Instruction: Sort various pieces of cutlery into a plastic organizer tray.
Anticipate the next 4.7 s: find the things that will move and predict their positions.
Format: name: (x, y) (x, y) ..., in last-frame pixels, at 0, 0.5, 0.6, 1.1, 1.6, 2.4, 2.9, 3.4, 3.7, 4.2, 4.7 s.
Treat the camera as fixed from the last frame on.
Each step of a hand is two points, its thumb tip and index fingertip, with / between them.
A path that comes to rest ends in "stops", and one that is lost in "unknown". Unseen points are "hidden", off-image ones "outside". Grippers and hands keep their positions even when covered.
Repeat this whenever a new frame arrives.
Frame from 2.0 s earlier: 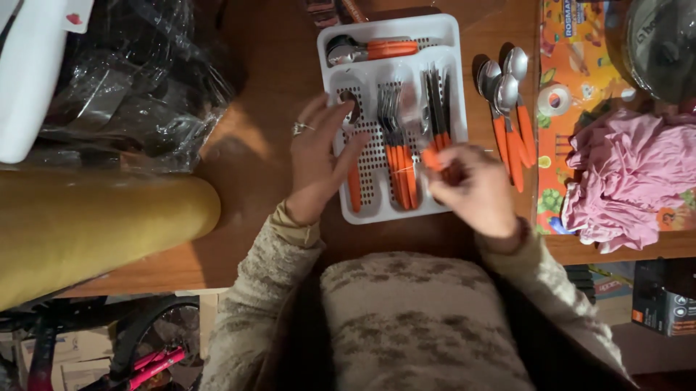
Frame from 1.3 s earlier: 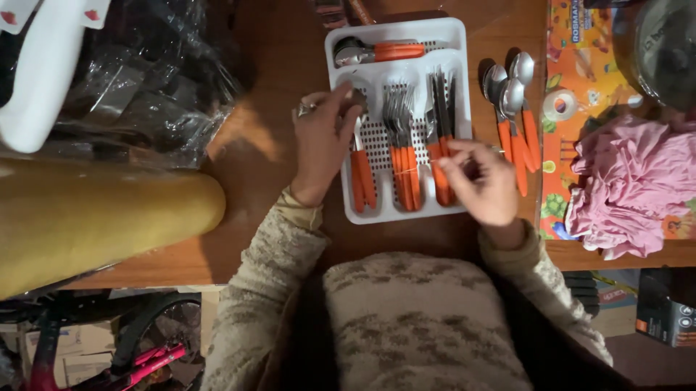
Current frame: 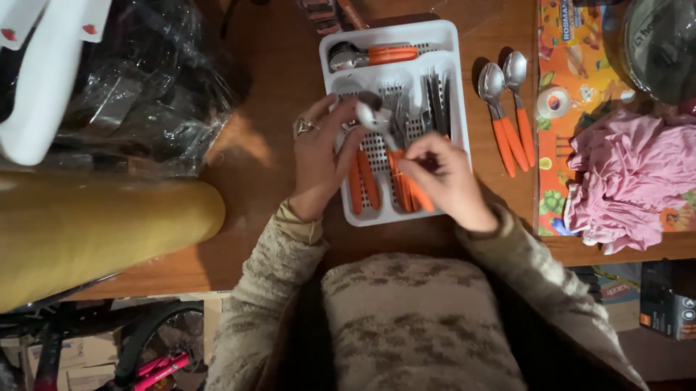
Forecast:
orange-handled spoon: (395, 153) (359, 155) (360, 158) (360, 158) (360, 158) hidden hidden hidden hidden hidden hidden
orange-handled spoon: (499, 119) (499, 119) (499, 119) (499, 120) (500, 120) (357, 157) (361, 158) (361, 158) (361, 158) hidden hidden
orange-handled spoon: (505, 118) (505, 118) (505, 118) (505, 118) (505, 118) (505, 118) (505, 118) (494, 123) (455, 133) (358, 158) (358, 160)
left hand: (363, 129)/(356, 102) (352, 131)/(352, 107) (352, 130)/(348, 108) (349, 128)/(349, 113) (345, 127)/(344, 109) (345, 126)/(340, 105) (349, 131)/(346, 114) (346, 130)/(344, 115) (345, 127)/(342, 108) (349, 128)/(342, 103) (345, 130)/(344, 114)
right hand: (406, 163)/(412, 157) (363, 173)/(365, 161) (370, 173)/(372, 161) (507, 134)/(515, 128) (506, 136)/(517, 131) (365, 175)/(369, 163) (431, 148)/(436, 133) (493, 141)/(498, 134) (460, 141)/(462, 137) (364, 171)/(367, 140) (371, 180)/(373, 166)

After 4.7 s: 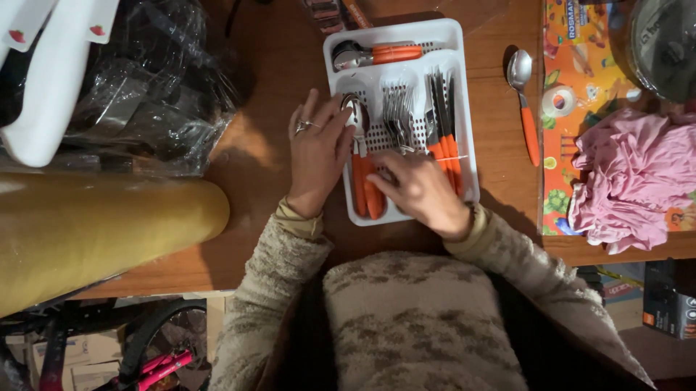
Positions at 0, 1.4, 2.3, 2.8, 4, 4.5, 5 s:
white plastic cutlery tray: (401, 122) (401, 122) (401, 122) (401, 122) (416, 130) (405, 124) (403, 126)
orange-handled spoon: (525, 106) (522, 109) (357, 152) (354, 155) (411, 159) stops
left hand: (348, 126)/(347, 109) (346, 125)/(343, 109) (346, 126)/(342, 103) (349, 129)/(344, 112) (385, 173)/(386, 157) (395, 178)/(390, 173) (386, 165)/(380, 153)
right hand: (374, 176)/(376, 162) (523, 123)/(528, 104) (361, 175)/(363, 152) (365, 184)/(363, 167) (471, 175)/(478, 159) (467, 167)/(474, 157) (409, 167)/(424, 152)

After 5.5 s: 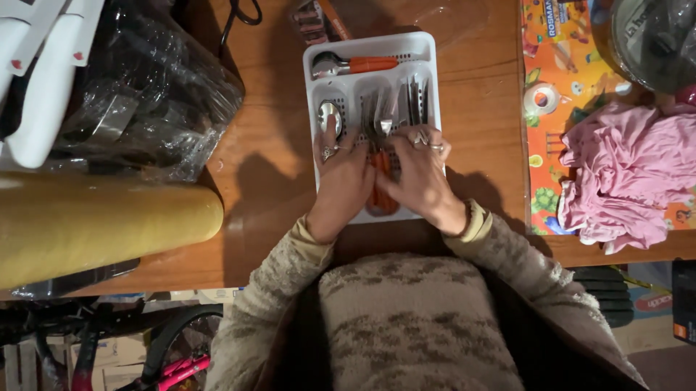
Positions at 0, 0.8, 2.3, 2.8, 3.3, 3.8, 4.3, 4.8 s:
white plastic cutlery tray: (373, 126) (373, 126) (373, 126) (373, 126) (373, 126) (373, 126) (373, 125) (355, 116)
bunch of orange-handled forks: (380, 152) (367, 160) (330, 167) (303, 188) (330, 193) (252, 175) (251, 177) (316, 186)
left hand: (368, 166)/(367, 150) (367, 151)/(373, 139) (319, 142)/(333, 150) (324, 184)/(324, 179) (352, 204)/(342, 190) (273, 182)/(250, 176) (268, 174)/(258, 167) (332, 186)/(317, 151)
right hand: (377, 172)/(386, 142) (408, 183)/(401, 172) (403, 219)/(399, 215) (410, 213)/(408, 202) (399, 214)/(396, 203) (451, 170)/(458, 156) (438, 215)/(444, 154) (417, 177)/(421, 149)

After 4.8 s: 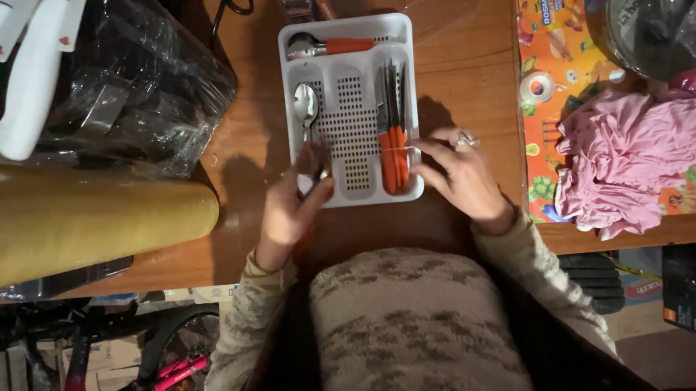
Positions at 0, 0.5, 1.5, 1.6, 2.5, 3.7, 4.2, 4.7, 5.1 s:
white plastic cutlery tray: (350, 111) (343, 111) (339, 100) stops
bunch of orange-handled forks: (312, 182) (342, 203) (348, 198) (348, 196) (341, 197) (427, 145) (438, 145) (438, 133) (432, 133)
left hand: (329, 182)/(312, 147) (356, 212)/(341, 188) (355, 207)/(343, 185) (355, 207)/(341, 186) (353, 206)/(336, 184) (453, 158)/(442, 141) (451, 162)/(428, 125) (464, 185)/(437, 128) (430, 207)/(437, 163)
right hand: (414, 171)/(418, 142) (390, 136)/(375, 120) (396, 156)/(399, 147) (395, 156)/(397, 145) (405, 169)/(401, 144) (432, 194)/(429, 202) (445, 174)/(429, 177) (463, 183)/(464, 164) (464, 180)/(455, 159)

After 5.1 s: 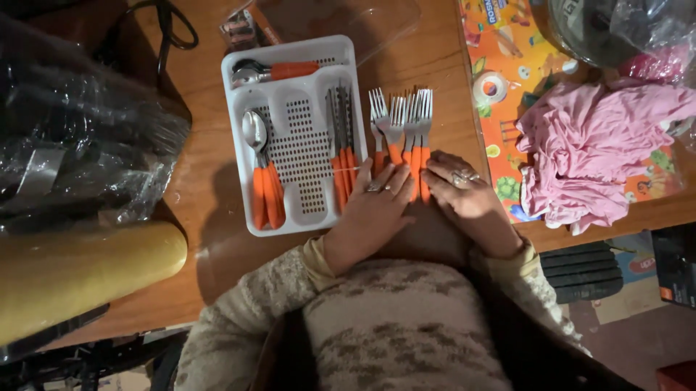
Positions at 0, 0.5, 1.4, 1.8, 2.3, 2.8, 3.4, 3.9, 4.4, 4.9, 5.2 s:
bunch of orange-handled forks: (403, 146) (398, 146) (392, 146) (392, 146) (392, 146) (392, 146) (392, 146) (392, 146) (396, 137) (388, 132) (388, 132)
orange-handled fork: (425, 147) (425, 147) (425, 147) (425, 147) (426, 157) (421, 143) (426, 135) (429, 141) (443, 119) (459, 117) (459, 117)
orange-handled fork: hidden hidden hidden hidden hidden hidden hidden hidden (416, 139) (421, 151) (438, 160)
pink cloth: (590, 150) (590, 150) (584, 145) (573, 156) (558, 171) (550, 168) (552, 167) stops
left hand: (409, 222)/(409, 178) (415, 215)/(428, 192) (414, 210)/(417, 203) (414, 210)/(418, 201) (409, 217)/(411, 212) (408, 220)/(412, 211) (406, 223)/(407, 216) (407, 221)/(409, 214) (419, 195)/(428, 174) (407, 199)/(420, 178) (415, 210)/(435, 187)
right hand: (437, 193)/(425, 174) (503, 158)/(506, 136) (589, 142)/(621, 130) unknown

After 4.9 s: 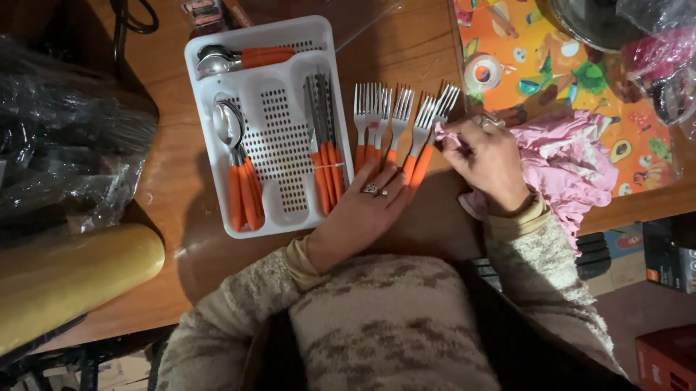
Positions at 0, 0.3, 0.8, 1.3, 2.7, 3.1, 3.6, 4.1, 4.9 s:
orange-handled fork: (412, 154) (430, 162) (432, 161) (431, 161) (436, 172) stops
orange-handled fork: (393, 148) (393, 148) (393, 148) (393, 148) (418, 168) stops
orange-handled fork: hidden hidden hidden hidden hidden hidden hidden (377, 148) (398, 155)
left hand: (397, 204)/(410, 182) (405, 215)/(427, 192) (406, 211)/(430, 185) (405, 212)/(425, 183) (404, 204)/(413, 180) (405, 205)/(413, 179) (406, 205)/(413, 183) (406, 202)/(414, 181) (387, 192)/(397, 162)
right hand: (447, 143)/(453, 132) (446, 142)/(444, 132) (446, 142)/(443, 132) (443, 152)/(443, 141) (433, 154)/(430, 144) (439, 139)/(436, 125) (437, 151)/(435, 141) (460, 126)/(464, 112) (454, 128)/(457, 121)

